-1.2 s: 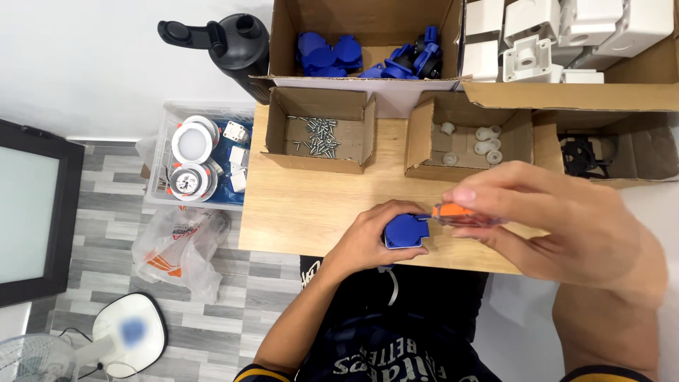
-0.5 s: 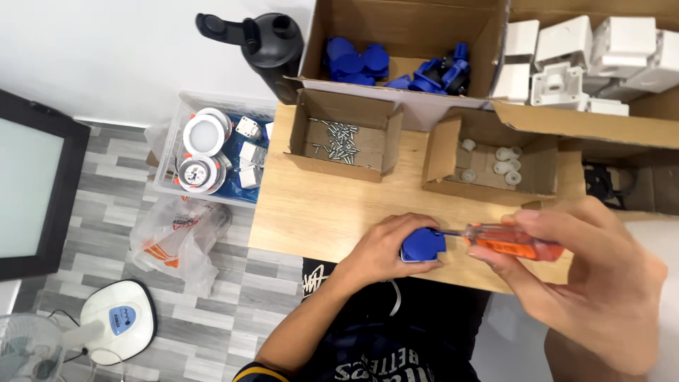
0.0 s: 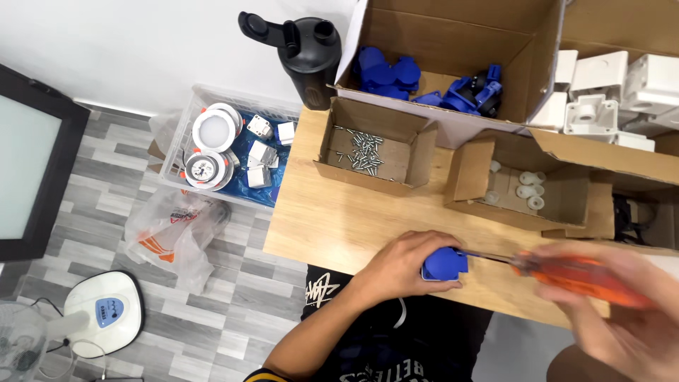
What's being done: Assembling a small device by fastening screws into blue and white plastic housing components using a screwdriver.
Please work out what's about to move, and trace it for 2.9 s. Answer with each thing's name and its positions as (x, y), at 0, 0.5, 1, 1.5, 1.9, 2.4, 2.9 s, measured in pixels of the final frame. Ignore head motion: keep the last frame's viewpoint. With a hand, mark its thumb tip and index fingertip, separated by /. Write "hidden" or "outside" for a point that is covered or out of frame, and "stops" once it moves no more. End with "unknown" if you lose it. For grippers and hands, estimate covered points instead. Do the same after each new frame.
orange-handled screwdriver: (551, 239) (565, 209) (462, 163) (513, 185) (580, 284) (532, 355) outside
small metal screw: hidden hidden hidden (395, 146) (417, 222) (403, 312) (390, 346)
left hand: (459, 288)/(459, 246) (458, 279)/(454, 235) (457, 267)/(448, 225) (459, 287)/(449, 230) (420, 267)/(407, 233) (401, 321)/(411, 312) (389, 350)/(391, 342)

